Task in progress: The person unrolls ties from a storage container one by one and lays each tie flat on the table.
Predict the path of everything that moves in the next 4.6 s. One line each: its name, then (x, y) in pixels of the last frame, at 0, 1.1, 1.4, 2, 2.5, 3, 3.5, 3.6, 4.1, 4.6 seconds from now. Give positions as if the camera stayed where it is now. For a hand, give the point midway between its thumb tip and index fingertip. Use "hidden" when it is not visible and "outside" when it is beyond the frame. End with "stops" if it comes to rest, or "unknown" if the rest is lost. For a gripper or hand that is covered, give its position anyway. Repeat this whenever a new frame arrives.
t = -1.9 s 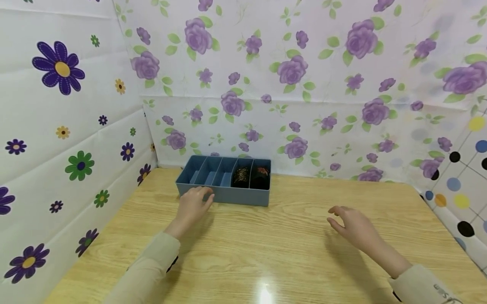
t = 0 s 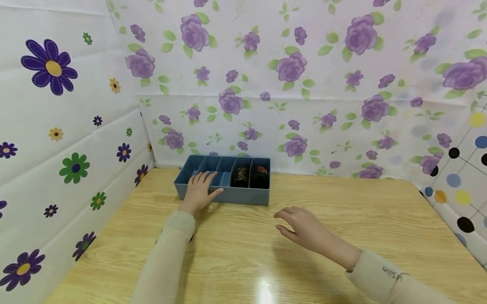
right hand: (271, 220) (245, 193) (240, 184) (236, 178) (233, 178) stops

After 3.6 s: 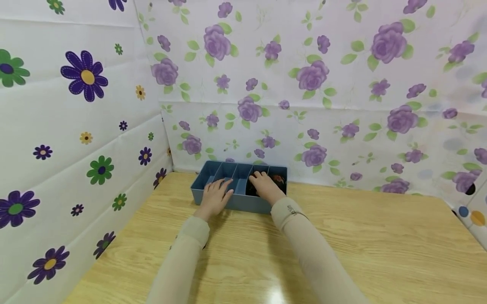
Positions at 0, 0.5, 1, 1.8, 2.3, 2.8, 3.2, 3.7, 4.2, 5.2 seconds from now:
black tie with gold pattern: (252, 187) (251, 187) (251, 187) (252, 187) (253, 185) (254, 185) (254, 182) (258, 178) (264, 178) (286, 186)
right hand: (249, 185) (248, 184) (247, 185) (248, 186) (250, 187) (250, 185) (252, 182) (258, 176) (265, 177) (288, 185)

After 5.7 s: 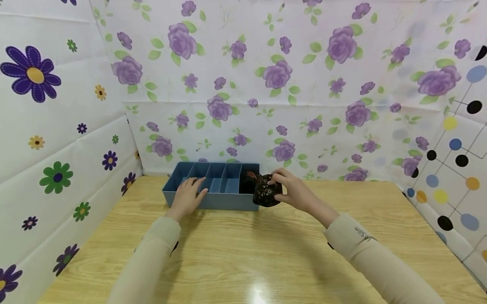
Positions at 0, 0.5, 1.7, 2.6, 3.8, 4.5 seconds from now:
black tie with gold pattern: (266, 191) (275, 198) (276, 226) (273, 233) stops
left hand: (205, 183) (213, 185) (259, 225) (264, 230) (266, 223) (258, 225)
right hand: (267, 190) (277, 198) (278, 223) (272, 228) stops

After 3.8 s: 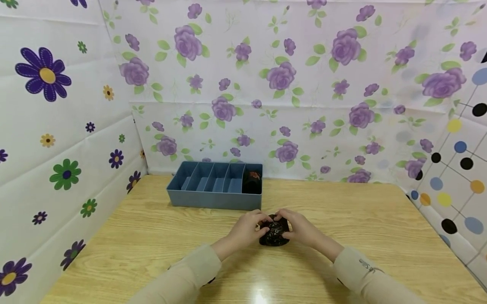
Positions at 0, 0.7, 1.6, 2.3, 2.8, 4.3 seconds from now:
left hand: (268, 223) (260, 225) (262, 237) (263, 237) (263, 237) (252, 236)

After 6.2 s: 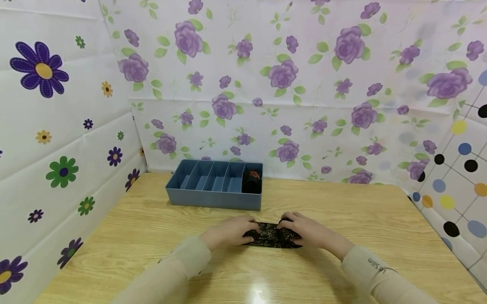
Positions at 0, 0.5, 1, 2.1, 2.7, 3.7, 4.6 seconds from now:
left hand: (255, 235) (269, 239) (270, 236) (265, 236) (262, 237) (258, 237) (254, 235)
right hand: (280, 232) (282, 234) (286, 234) (284, 235) (284, 235) (288, 234) (290, 233)

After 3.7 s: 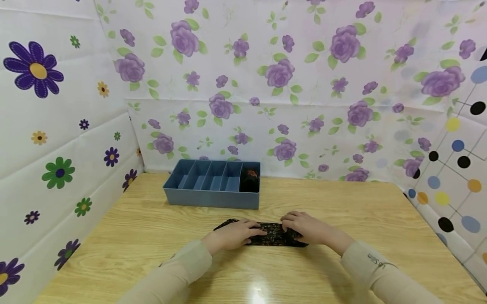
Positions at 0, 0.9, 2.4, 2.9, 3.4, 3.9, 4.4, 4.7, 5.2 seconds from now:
black tie with gold pattern: (271, 236) (269, 235) (267, 234) (267, 234) (265, 234) (263, 234) (268, 235) (262, 233) (261, 231)
left hand: (256, 235) (252, 234) (246, 234) (245, 234) (242, 234) (237, 233) (263, 231) (279, 239) (278, 240)
right hand: (286, 232) (288, 231) (293, 234) stops

